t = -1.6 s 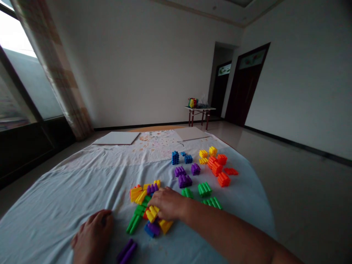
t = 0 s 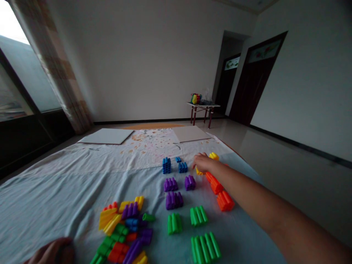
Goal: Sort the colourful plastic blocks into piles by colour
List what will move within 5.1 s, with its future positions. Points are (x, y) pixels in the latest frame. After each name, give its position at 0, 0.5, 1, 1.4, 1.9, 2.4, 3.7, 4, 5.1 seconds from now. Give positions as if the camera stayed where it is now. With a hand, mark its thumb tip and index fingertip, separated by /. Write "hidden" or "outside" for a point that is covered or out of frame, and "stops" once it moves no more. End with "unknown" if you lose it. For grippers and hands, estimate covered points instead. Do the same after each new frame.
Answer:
yellow plastic block: (112, 224) (112, 224) (112, 224) (112, 224) (115, 232) (115, 243) (131, 247) (129, 250) (214, 152)

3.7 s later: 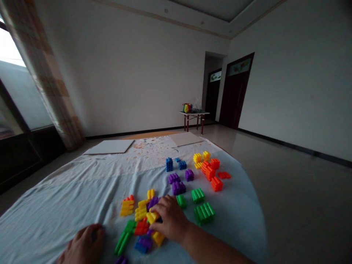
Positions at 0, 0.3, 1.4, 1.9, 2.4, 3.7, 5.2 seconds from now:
yellow plastic block: (152, 217) (153, 216) (207, 150) (205, 152) hidden (207, 154) (207, 154)
purple plastic block: (152, 203) (152, 203) (152, 203) (152, 203) (152, 203) (152, 217) (148, 236)
right hand: (148, 230)/(150, 212) (155, 225)/(149, 210) (209, 152)/(205, 147) (209, 152)/(204, 149) (199, 154)/(193, 152) (153, 217)/(152, 214) (144, 254)/(143, 231)

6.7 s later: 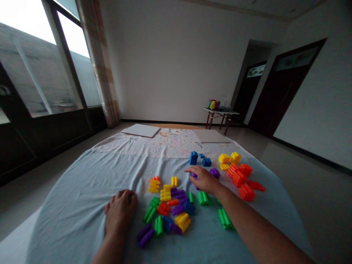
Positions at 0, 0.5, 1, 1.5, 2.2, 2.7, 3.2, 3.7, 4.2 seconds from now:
blue plastic block: (189, 208) (187, 206) (187, 212) (187, 215) (208, 150) (206, 154) stops
right hand: (192, 177)/(183, 171) (192, 209)/(182, 201) (188, 224)/(182, 215) (192, 222)/(184, 214) (210, 156)/(204, 148) (204, 154)/(203, 152) (209, 146)/(204, 144) (169, 180)/(162, 177) (164, 188)/(157, 185)

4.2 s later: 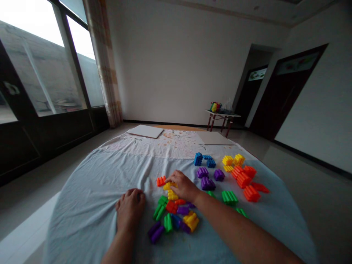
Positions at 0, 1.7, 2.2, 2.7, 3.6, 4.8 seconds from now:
yellow plastic block: (168, 186) (231, 153) hidden hidden (229, 156) (229, 156)
yellow plastic block: (173, 195) (173, 195) (173, 195) (173, 195) (171, 192) (185, 197)
right hand: (172, 187)/(165, 184) (234, 156)/(228, 149) unknown

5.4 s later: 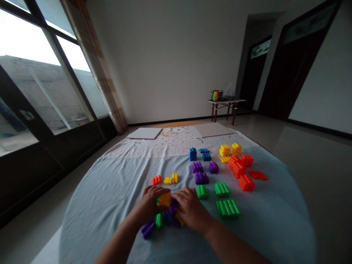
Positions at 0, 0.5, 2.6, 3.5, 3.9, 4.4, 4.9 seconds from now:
yellow plastic block: (164, 199) (165, 197) (221, 141) (226, 146) (228, 148) stops
purple plastic block: (180, 190) (180, 190) (180, 190) (180, 190) (180, 190) (173, 200) (168, 194)
purple plastic block: (171, 193) (171, 193) (171, 193) (171, 193) (171, 193) (171, 193) (161, 192)
left hand: (165, 205)/(168, 190) (166, 204)/(166, 182) unknown
right hand: (175, 209)/(169, 196) (173, 206)/(169, 189) (225, 147)/(218, 140) (221, 145)/(214, 141) (181, 189)/(173, 185) (172, 207)/(167, 199) (168, 200)/(165, 194)

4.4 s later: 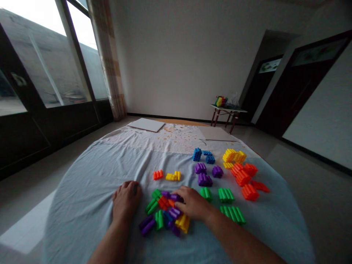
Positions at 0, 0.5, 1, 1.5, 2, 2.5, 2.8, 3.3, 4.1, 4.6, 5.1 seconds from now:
purple plastic block: (175, 197) (173, 191) (173, 193) (163, 195) (216, 170) (210, 176) stops
purple plastic block: (166, 194) (162, 188) (152, 185) (154, 193) (170, 193) (170, 193) (170, 193) (171, 195) (192, 174) (204, 174) (204, 175)
left hand: (138, 187)/(139, 185) (161, 193)/(161, 183) (154, 190)/(154, 184) (161, 199)/(161, 190) (147, 184)/(147, 183) (146, 183)/(146, 183) (145, 181)/(145, 182) (137, 184)/(137, 183) stops
right hand: (176, 205)/(170, 196) (173, 197)/(170, 191) (178, 193)/(172, 183) (162, 204)/(159, 191) (215, 176)/(214, 166) (207, 180)/(209, 174) (208, 171)/(208, 169) (171, 200)/(167, 190) (195, 181)/(187, 167) (205, 179)/(200, 168) (190, 209)/(180, 203)

